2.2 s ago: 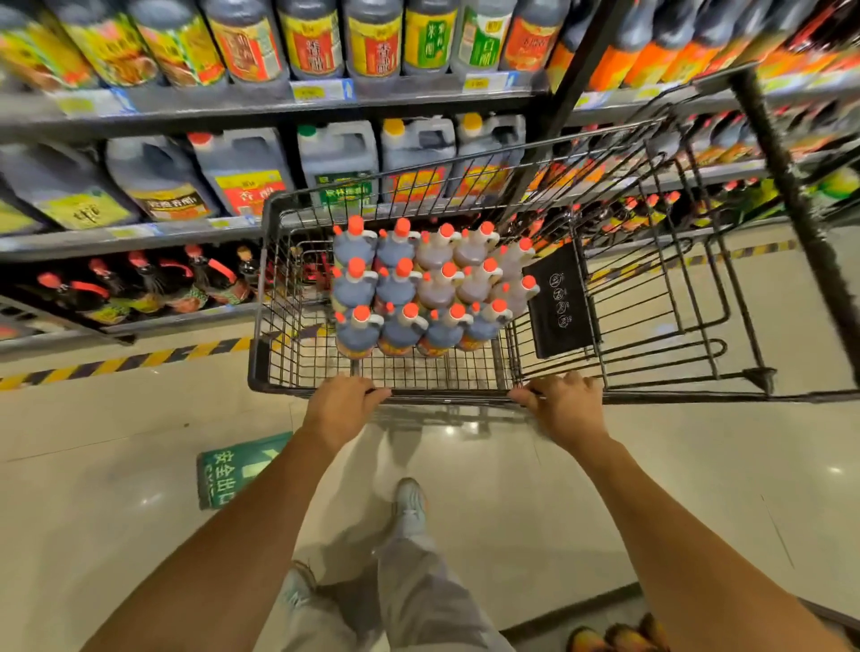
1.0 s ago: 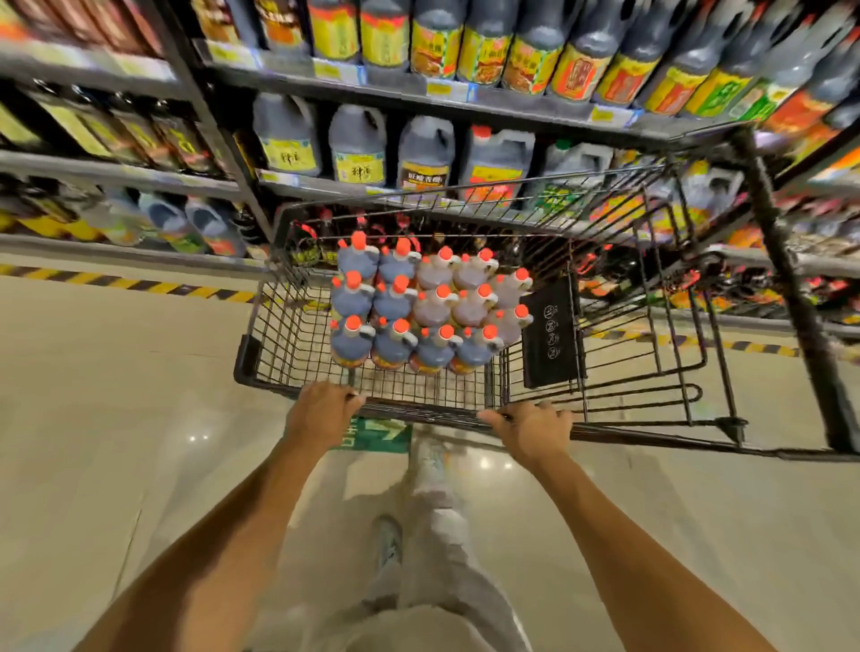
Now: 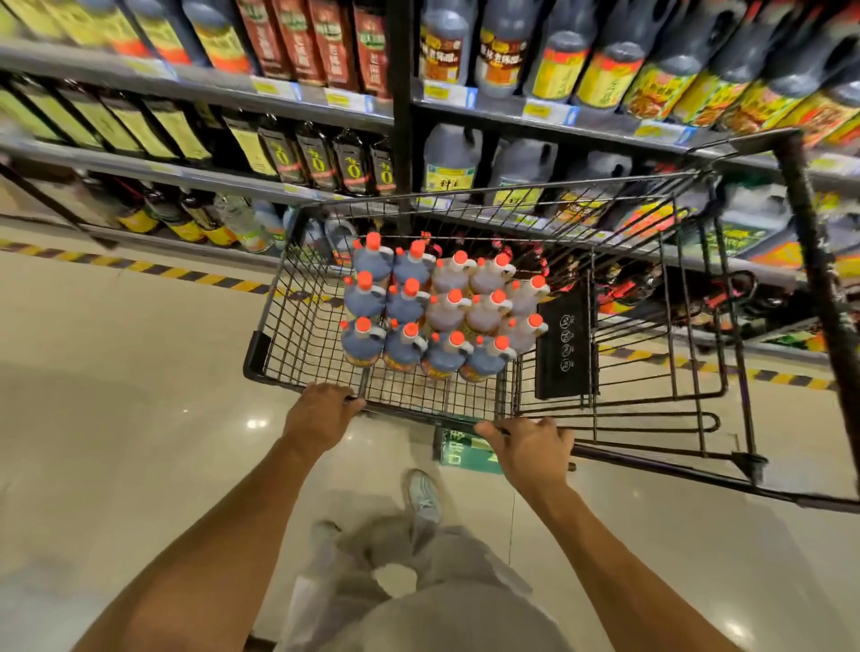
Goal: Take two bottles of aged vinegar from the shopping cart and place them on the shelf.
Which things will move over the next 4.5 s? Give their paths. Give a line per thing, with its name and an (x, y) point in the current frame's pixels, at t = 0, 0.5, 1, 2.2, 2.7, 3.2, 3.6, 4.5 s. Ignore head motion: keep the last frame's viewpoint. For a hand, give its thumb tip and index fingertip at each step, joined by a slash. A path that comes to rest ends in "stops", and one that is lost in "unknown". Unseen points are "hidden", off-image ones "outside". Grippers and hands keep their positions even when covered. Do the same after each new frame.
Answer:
black wire shopping cart: (524, 325) (433, 296) (390, 284) (384, 176) stops
aged vinegar bottle with orange label: (361, 343) (361, 343) (361, 343) (247, 285) (214, 274) (217, 272) (220, 277) (111, 165)
aged vinegar bottle with orange label: (404, 348) (404, 348) (404, 348) (404, 348) (404, 348) (404, 348) (305, 308) (199, 175)
left hand: (361, 396)/(349, 392) (268, 373)/(259, 382) (219, 347)/(219, 358) (229, 308)/(235, 287) (220, 251)/(235, 268) (221, 245)/(243, 273) (222, 261)/(239, 271) (98, 125)/(147, 156)
right hand: (479, 423)/(496, 428) (376, 398)/(401, 407) (324, 378)/(353, 389) (250, 283)/(255, 277) (244, 226)/(245, 245) (277, 322)/(307, 326) (276, 321)/(315, 312) (172, 136)/(226, 154)

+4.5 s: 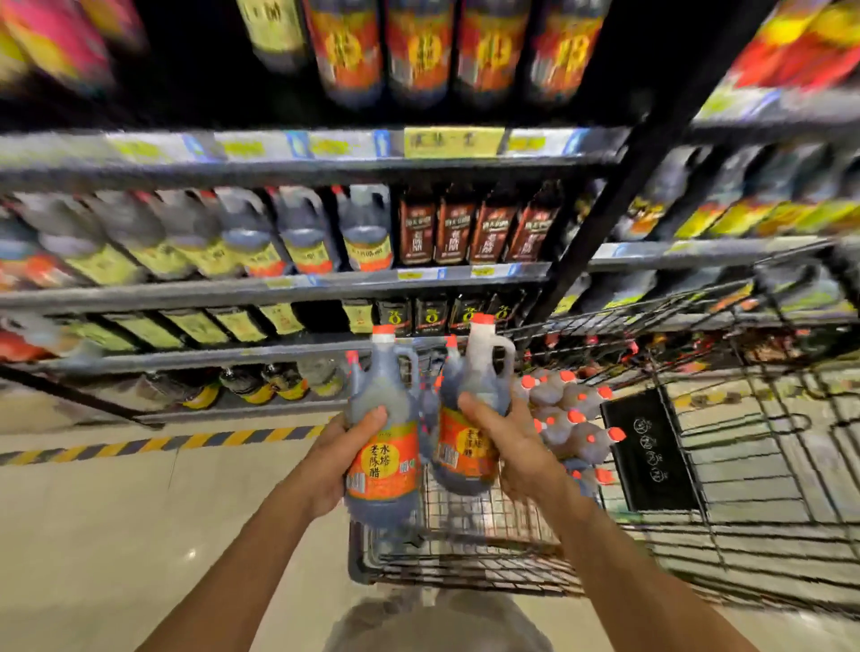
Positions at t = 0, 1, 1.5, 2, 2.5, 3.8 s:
aged vinegar bottle with orange label: (383, 441) (352, 164) (329, 9) (335, 39) (341, 43) (339, 47)
aged vinegar bottle with orange label: (470, 423) (483, 204) (465, 141) (456, 141) (451, 144) (438, 65)
left hand: (388, 413)/(392, 410) (404, 152)/(334, 105) (361, 44)/outside (365, 36)/(320, 40) (367, 39)/(316, 31) (318, 175)/(282, 155)
right hand: (452, 399)/(466, 383) (476, 131)/(473, 126) (445, 48)/(457, 58) (426, 52)/(445, 66) (410, 55)/(443, 69) (385, 38)/(455, 32)

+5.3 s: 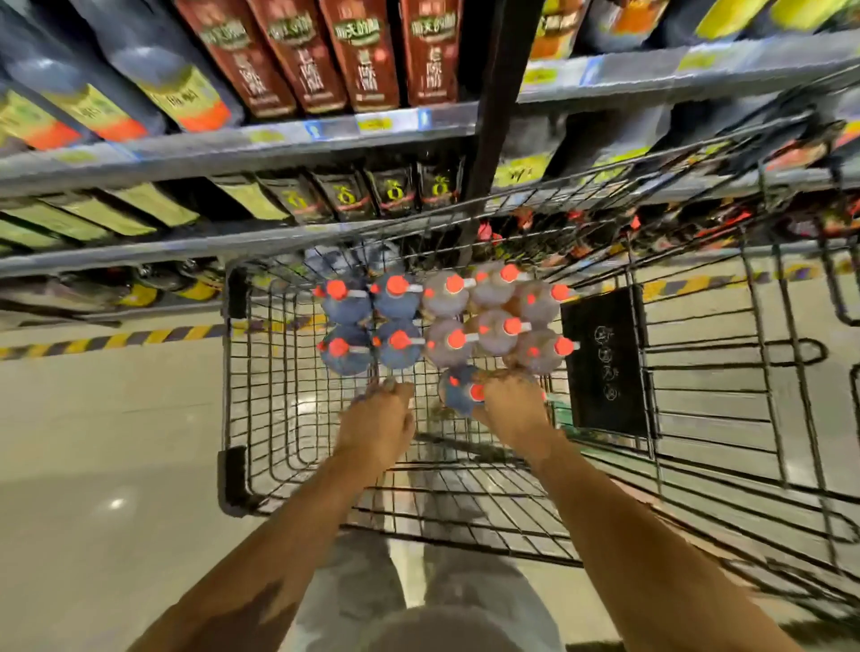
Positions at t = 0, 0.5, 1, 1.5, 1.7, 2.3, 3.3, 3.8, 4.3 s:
aged vinegar bottle with orange label: (461, 390) (454, 412) (414, 416) (417, 426) (419, 426) (383, 429) outside outside outside
aged vinegar bottle with orange label: hidden (511, 395) (511, 395) (511, 395) (515, 390) (503, 393) outside outside outside
left hand: (407, 413)/(408, 396) (437, 406)/(425, 376) (441, 405)/(432, 390) (434, 405)/(429, 404) (434, 404)/(430, 407) (393, 389)/(402, 395) unknown
right hand: (477, 415)/(490, 398) (463, 362)/(458, 357) (472, 371)/(465, 373) (515, 437)/(536, 392) (496, 418)/(524, 386) (490, 397)/(499, 372) outside outside outside

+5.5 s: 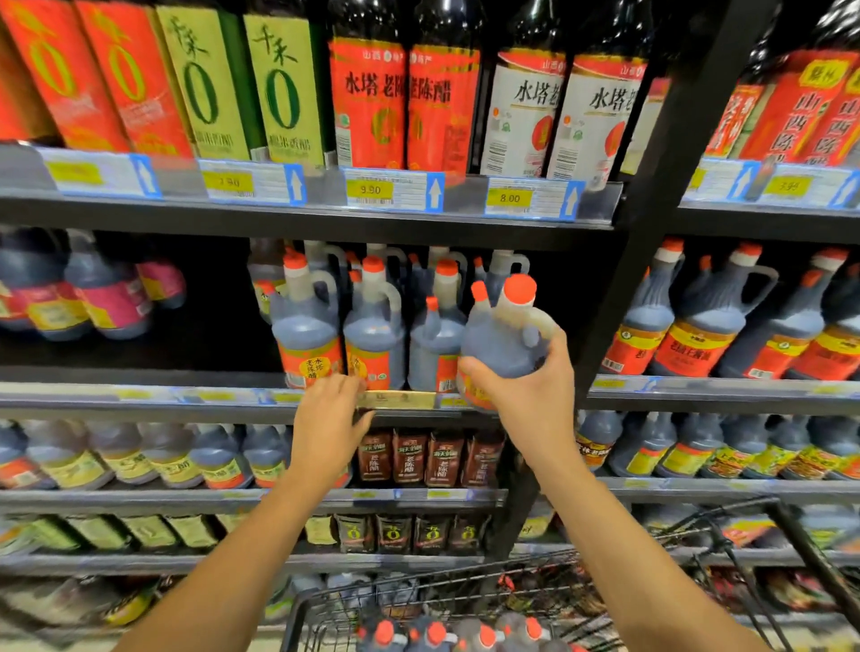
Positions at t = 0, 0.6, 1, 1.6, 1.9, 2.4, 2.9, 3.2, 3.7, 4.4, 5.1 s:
aged vinegar bottle with red and cream label: (384, 639) (384, 639) (384, 639) (384, 639) (384, 639) (384, 639) (384, 639) (384, 639) (379, 648) (365, 646) (297, 635)
left hand: (369, 420)/(359, 395) (360, 412)/(358, 395) (364, 409)/(359, 393) (368, 651)/(371, 629) outside outside outside outside outside outside outside
right hand: (469, 361)/(515, 315) (477, 331)/(521, 316) (472, 342)/(539, 322) (488, 643)/(485, 624) outside outside (350, 649)/outside outside outside outside/(376, 644) (261, 635)/(277, 608)

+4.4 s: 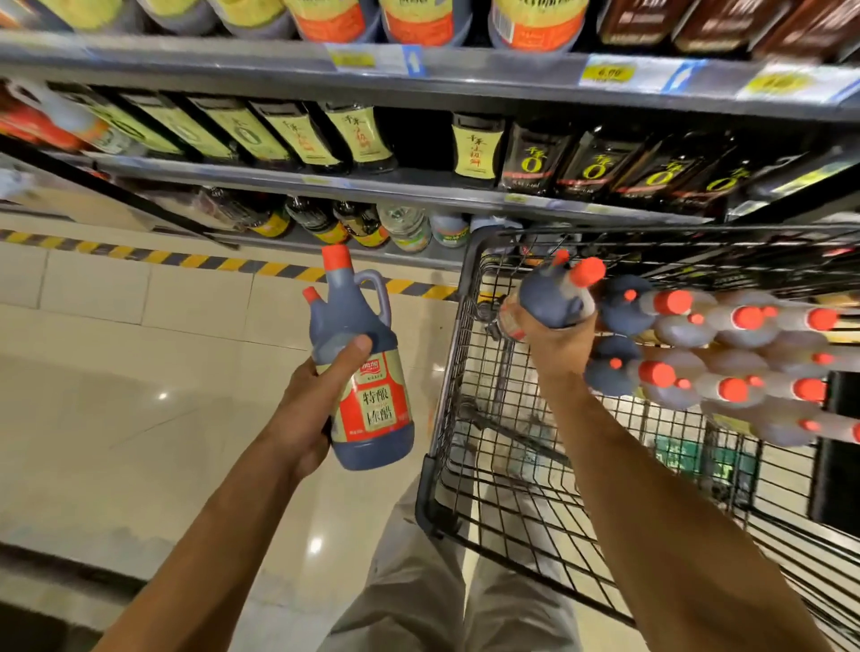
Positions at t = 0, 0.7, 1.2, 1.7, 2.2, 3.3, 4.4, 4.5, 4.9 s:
aged vinegar bottle with red and cream label: (360, 374) (179, 524) hidden hidden hidden hidden hidden hidden hidden
aged vinegar bottle with red and cream label: (548, 298) (671, 348) hidden hidden hidden hidden hidden hidden hidden
left hand: (364, 347)/(375, 349) (115, 513)/(271, 358) unknown
right hand: (510, 310)/(562, 298) (659, 354)/(613, 262) unknown

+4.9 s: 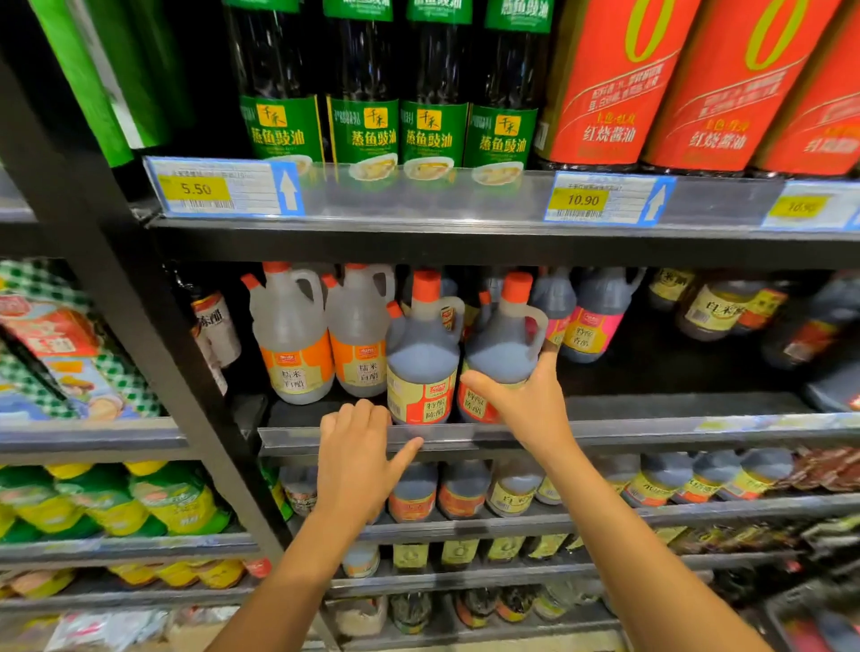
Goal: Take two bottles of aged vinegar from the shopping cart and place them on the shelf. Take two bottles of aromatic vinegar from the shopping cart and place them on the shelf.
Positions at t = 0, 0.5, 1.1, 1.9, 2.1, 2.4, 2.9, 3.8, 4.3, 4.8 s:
aromatic vinegar bottle with pink and yellow label: hidden (827, 640) (827, 640) (827, 640) (827, 640) (827, 640) (827, 640) (827, 640) (828, 642) outside
left hand: (416, 438)/(380, 438) (521, 529)/(509, 510) outside outside outside outside outside outside outside outside
right hand: (465, 376)/(520, 351) (654, 532)/(652, 509) outside outside outside outside outside outside (845, 651)/(840, 645) outside

